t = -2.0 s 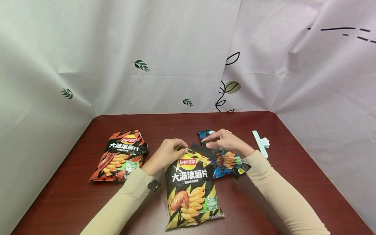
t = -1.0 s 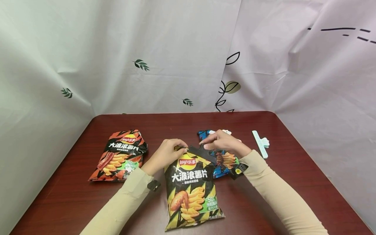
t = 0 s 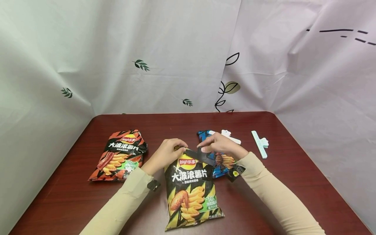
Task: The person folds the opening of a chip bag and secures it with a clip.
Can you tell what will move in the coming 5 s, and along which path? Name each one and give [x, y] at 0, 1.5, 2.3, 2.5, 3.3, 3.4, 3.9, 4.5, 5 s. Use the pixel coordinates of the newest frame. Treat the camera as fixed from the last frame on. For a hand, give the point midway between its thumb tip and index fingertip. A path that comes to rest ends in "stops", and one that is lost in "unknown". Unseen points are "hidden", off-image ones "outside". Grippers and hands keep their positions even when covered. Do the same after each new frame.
yellow and black chip bag: [192, 189] [191, 190] [189, 189] [189, 189] [187, 183] [187, 182] [186, 174] [185, 167] [184, 160]
black bag clip: [200, 156] [199, 158] [197, 157] [197, 157] [195, 152] [195, 152] [195, 145] [194, 140] [195, 136]
left hand: [184, 149] [185, 151] [182, 150] [181, 150] [176, 146] [175, 145] [170, 138] [161, 133] [162, 135]
right hand: [197, 150] [195, 152] [195, 156] [194, 155] [193, 150] [193, 150] [194, 144] [193, 139] [193, 135]

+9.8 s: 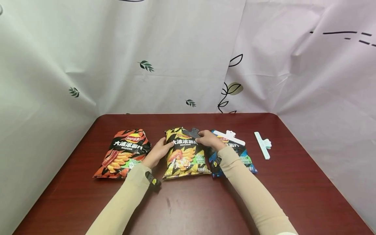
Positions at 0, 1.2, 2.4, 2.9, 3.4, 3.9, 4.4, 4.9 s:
left hand: [165, 141] [148, 128] [110, 132] [104, 136] [106, 140] [107, 142] stops
right hand: [194, 137] [179, 126] [155, 143] [149, 149] [143, 153] [140, 158] stops

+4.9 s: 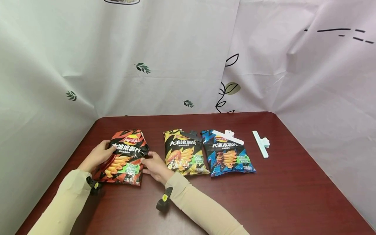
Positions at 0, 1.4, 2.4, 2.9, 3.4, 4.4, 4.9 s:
red and black chip bag: [123, 157] [128, 155] [143, 153] [159, 157] [172, 162] [181, 165] [182, 166]
left hand: [107, 144] [111, 137] [121, 138] [135, 146] [149, 155] [158, 156] [152, 140]
right hand: [137, 158] [143, 151] [161, 150] [176, 150] [188, 155] [200, 161] [198, 160]

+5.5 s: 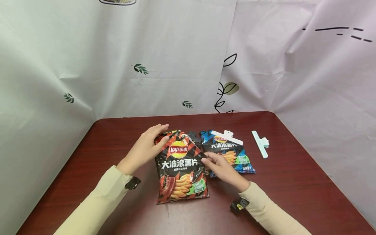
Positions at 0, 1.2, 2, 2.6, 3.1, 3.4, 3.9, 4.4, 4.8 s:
left hand: [166, 132] [179, 136] [179, 138] [179, 138] [177, 140] [178, 142] [177, 143] [177, 144] [182, 147]

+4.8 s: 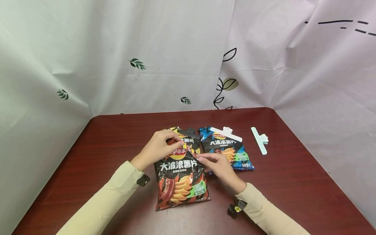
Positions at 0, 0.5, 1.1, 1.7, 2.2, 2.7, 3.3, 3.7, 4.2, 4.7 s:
red and black chip bag: [180, 172] [180, 172] [180, 172] [181, 174] [183, 176] stops
right hand: [195, 159] [195, 157] [196, 159] [196, 162] [196, 163] [198, 160] [211, 149] [222, 140] [236, 131] [250, 127]

